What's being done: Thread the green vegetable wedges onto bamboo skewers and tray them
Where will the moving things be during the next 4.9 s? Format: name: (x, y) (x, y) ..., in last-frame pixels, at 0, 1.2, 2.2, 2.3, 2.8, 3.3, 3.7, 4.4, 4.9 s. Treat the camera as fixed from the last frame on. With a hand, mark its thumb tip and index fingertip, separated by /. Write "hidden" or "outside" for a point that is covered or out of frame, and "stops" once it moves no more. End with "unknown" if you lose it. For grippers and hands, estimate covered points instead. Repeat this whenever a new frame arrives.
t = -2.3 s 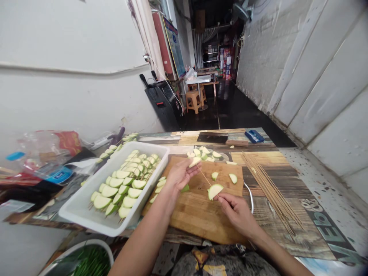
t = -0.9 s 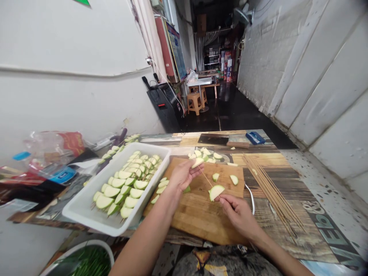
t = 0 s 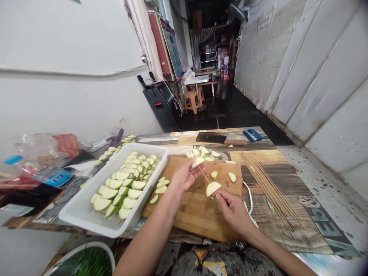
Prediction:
bamboo skewer with green wedges: (213, 188) (216, 183) (224, 180) (224, 181) (222, 183) (221, 183) (222, 182) (217, 186) (216, 187)
green vegetable wedge: (198, 162) (208, 165) (220, 172) (220, 173) (218, 174) (218, 175) (219, 174) (213, 178) (212, 179)
green vegetable wedge: hidden hidden (192, 170) (192, 171) (190, 169) (198, 167) (201, 165) (198, 158) (197, 159)
left hand: (196, 159)/(198, 159) (204, 163)/(206, 163) (187, 175)/(198, 166) (187, 175)/(197, 165) (190, 176)/(194, 167) (194, 177)/(195, 169) (203, 169)/(204, 168) (197, 155)/(199, 156) (197, 156)/(200, 157)
right hand: (216, 196)/(210, 197) (218, 192)/(213, 195) (227, 189)/(221, 191) (227, 189)/(221, 191) (225, 190)/(219, 192) (225, 191)/(219, 191) (226, 190)/(220, 192) (222, 195)/(216, 199) (221, 196)/(214, 198)

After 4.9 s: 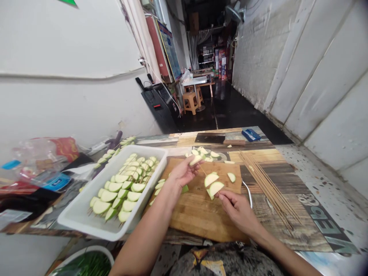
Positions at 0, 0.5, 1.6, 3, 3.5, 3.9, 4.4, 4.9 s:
bamboo skewer with green wedges: (215, 187) (215, 187) (214, 186) (216, 182) (214, 178) (216, 178) (217, 186) (219, 184)
green vegetable wedge: (211, 179) (211, 179) (210, 177) (213, 174) (210, 171) (212, 171) (213, 172) (216, 177)
green vegetable wedge: (195, 159) (196, 160) (200, 162) (210, 166) (205, 165) (208, 164) stops
left hand: (195, 156)/(199, 158) (196, 156)/(199, 157) (199, 159)/(201, 160) (208, 162)/(214, 163) (216, 172)/(218, 171) (219, 173)/(224, 175) (211, 167)/(215, 168) (208, 165)/(215, 167)

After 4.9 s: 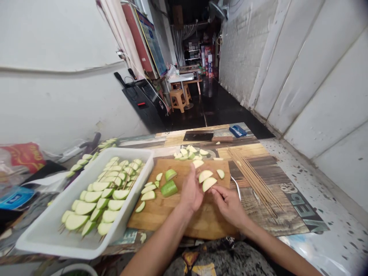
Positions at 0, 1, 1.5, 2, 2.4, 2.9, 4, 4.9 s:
bamboo skewer with green wedges: (208, 182) (208, 180) (213, 180) (205, 183) (203, 188) (201, 190) (200, 191) (200, 188)
green vegetable wedge: (205, 176) (206, 177) (211, 178) (204, 181) (202, 187) (200, 190) (200, 190) (200, 186)
green vegetable wedge: (198, 163) (201, 171) (205, 171) (199, 175) (194, 180) (193, 184) (193, 185) (193, 181)
small green vegetable wedge: hidden (172, 171) (171, 172) (169, 165) (175, 165) (176, 168) (176, 169) (182, 167)
left hand: (197, 164)/(204, 165) (178, 171)/(169, 173) (175, 174)/(165, 171) (173, 169)/(171, 160) (174, 168)/(179, 158) (176, 165)/(175, 164) (176, 165)/(176, 164) (178, 164)/(183, 164)
right hand: (213, 191)/(209, 198) (217, 191)/(213, 197) (224, 191)/(221, 196) (214, 194)/(211, 201) (213, 201)/(209, 208) stops

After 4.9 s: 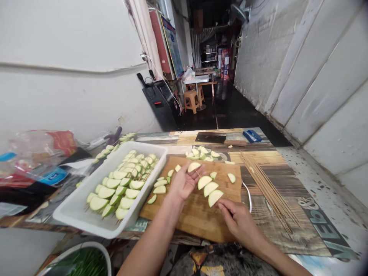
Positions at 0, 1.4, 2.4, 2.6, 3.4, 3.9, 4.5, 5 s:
bamboo skewer with green wedges: (210, 189) (211, 183) (117, 176) (108, 180) hidden hidden hidden hidden
green vegetable wedge: (210, 188) (211, 182) (121, 173) (109, 179) hidden hidden hidden hidden
green vegetable wedge: (204, 182) (205, 175) (113, 179) (102, 187) hidden hidden hidden hidden
small green vegetable wedge: (194, 166) (201, 168) (103, 186) (94, 195) hidden hidden hidden hidden
bare bamboo skewer: hidden hidden hidden hidden hidden hidden (277, 170) (246, 185)
left hand: (190, 163)/(195, 163) (196, 164)/(204, 166) (177, 205)/(183, 206) (176, 206)/(175, 216) (176, 209)/(180, 204) (177, 209)/(179, 204) (185, 173)/(179, 166) (184, 173)/(183, 164)
right hand: (221, 205)/(216, 211) (220, 199)/(214, 201) (131, 169)/(137, 172) (117, 170)/(122, 173) (202, 153)/(202, 152) (274, 180)/(277, 182) (278, 178)/(282, 180) (255, 200)/(256, 201)

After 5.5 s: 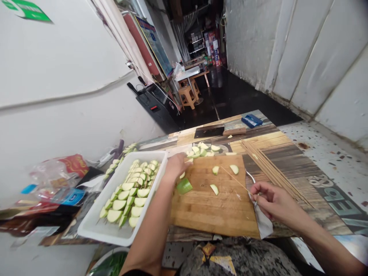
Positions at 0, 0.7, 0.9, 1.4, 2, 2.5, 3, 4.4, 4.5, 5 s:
bare bamboo skewer: (239, 183) (227, 181) (219, 184) (216, 183) (218, 184) (217, 182) (219, 182) stops
pale vegetable wedge: (189, 159) (203, 163) (201, 164) (200, 165) (201, 165) (201, 164) (204, 163) (210, 165) (212, 165) (214, 167)
left hand: (191, 164)/(187, 158) (201, 161)/(206, 164) (200, 162)/(203, 164) (199, 163)/(205, 164) (200, 163)/(206, 162) (199, 162)/(205, 162) (203, 162)/(206, 163) (207, 160)/(212, 160) (210, 161)/(214, 161) (213, 164)/(217, 164)
right hand: (251, 198)/(251, 196) (237, 195)/(229, 186) (230, 198)/(222, 192) (230, 199)/(221, 191) (229, 198)/(221, 189) (229, 197)/(221, 190) (228, 193)/(221, 187) (223, 188)/(218, 188) (223, 186)/(218, 187) (223, 185)/(220, 188)

